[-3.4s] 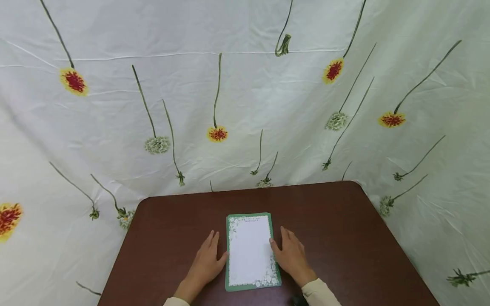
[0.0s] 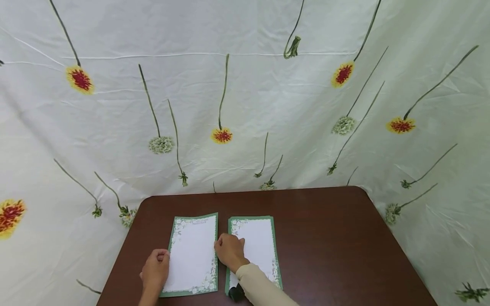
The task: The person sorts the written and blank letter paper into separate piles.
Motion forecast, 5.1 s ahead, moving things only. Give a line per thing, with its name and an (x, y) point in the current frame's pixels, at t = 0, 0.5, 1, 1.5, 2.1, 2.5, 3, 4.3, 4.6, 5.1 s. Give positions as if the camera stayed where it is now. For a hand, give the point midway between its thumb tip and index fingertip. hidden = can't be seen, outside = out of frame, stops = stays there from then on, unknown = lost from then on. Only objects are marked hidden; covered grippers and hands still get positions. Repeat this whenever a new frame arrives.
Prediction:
green-bordered letter paper: (254, 254) (254, 254) (254, 254) (254, 254) (254, 254) (254, 254) (254, 254) (263, 261) (265, 257) (273, 249)
left hand: (158, 251) (152, 256) (151, 259) (152, 258) (184, 240) (217, 241) (222, 246) (223, 245) (225, 241) (234, 235)
right hand: (209, 244) (204, 248) (202, 246) (203, 246) (227, 227) (255, 224) (266, 237) (264, 238) (266, 235) (276, 228)

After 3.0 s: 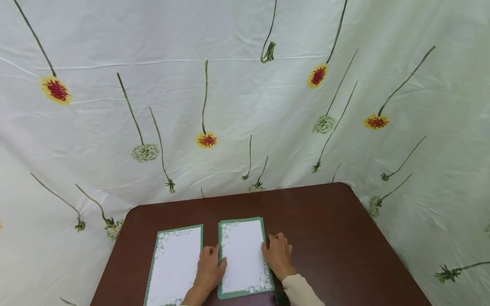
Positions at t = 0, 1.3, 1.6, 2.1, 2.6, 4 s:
green-bordered letter paper: (244, 257) (244, 257) (247, 254) (257, 246) (275, 240) (301, 245)
left hand: (212, 250) (213, 249) (215, 245) (224, 238) (245, 236) (277, 252)
right hand: (256, 238) (254, 239) (255, 236) (265, 228) (282, 223) (311, 229)

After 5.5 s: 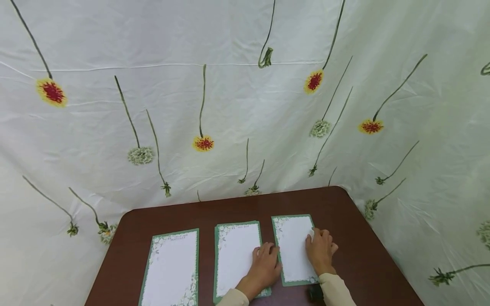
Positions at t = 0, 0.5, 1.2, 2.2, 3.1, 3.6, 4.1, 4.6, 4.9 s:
green-bordered letter paper: (240, 259) (240, 259) (240, 259) (240, 259) (241, 258) (236, 257) (216, 258) (188, 264) (178, 267)
left hand: (268, 254) (243, 248) (208, 250) (210, 253) (210, 248) (203, 247) (181, 250) (151, 258) (140, 261)
right hand: (301, 232) (276, 228) (254, 239) (248, 243) (251, 237) (248, 243) (229, 242) (204, 250) (195, 253)

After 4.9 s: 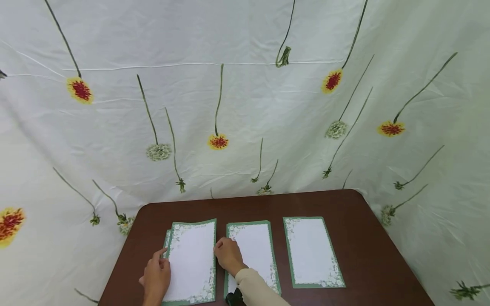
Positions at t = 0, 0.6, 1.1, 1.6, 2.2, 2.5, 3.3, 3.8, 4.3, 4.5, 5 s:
left hand: (155, 253) (148, 256) (151, 259) (151, 261) (159, 255) (197, 250) (219, 252) (221, 252) (221, 252) (222, 250) (224, 247)
right hand: (207, 248) (199, 248) (198, 250) (199, 252) (220, 237) (250, 229) (261, 243) (260, 244) (260, 244) (261, 243) (263, 239)

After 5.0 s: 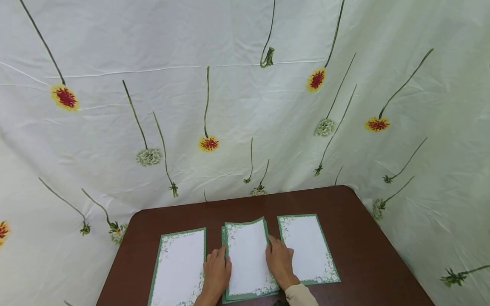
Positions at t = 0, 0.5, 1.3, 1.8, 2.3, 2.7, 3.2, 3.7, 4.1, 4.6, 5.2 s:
green-bordered letter paper: (250, 258) (256, 253) (281, 243) (302, 245) (306, 246) stops
left hand: (218, 249) (224, 245) (256, 246) (277, 249) (283, 252) (282, 254) (280, 252) (271, 247) (243, 242) (221, 246) (218, 249)
right hand: (258, 239) (264, 234) (291, 227) (311, 229) (316, 231) (318, 234) (316, 236) (300, 232) (277, 234) (258, 244) (258, 244)

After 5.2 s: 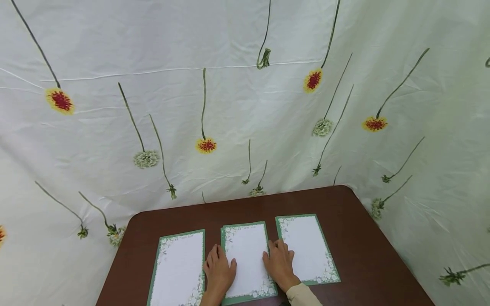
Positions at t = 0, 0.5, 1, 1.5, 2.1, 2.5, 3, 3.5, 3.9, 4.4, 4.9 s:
green-bordered letter paper: (248, 260) (248, 261) (248, 259) (242, 256) (218, 255) (203, 258) (187, 262) (184, 264) (181, 267) stops
left hand: (217, 251) (218, 252) (217, 250) (210, 243) (183, 246) (167, 253) (152, 258) (150, 261) (151, 263) (149, 268) (146, 268)
right hand: (257, 245) (256, 245) (257, 244) (253, 239) (230, 237) (217, 239) (200, 243) (197, 246) (193, 250) stops

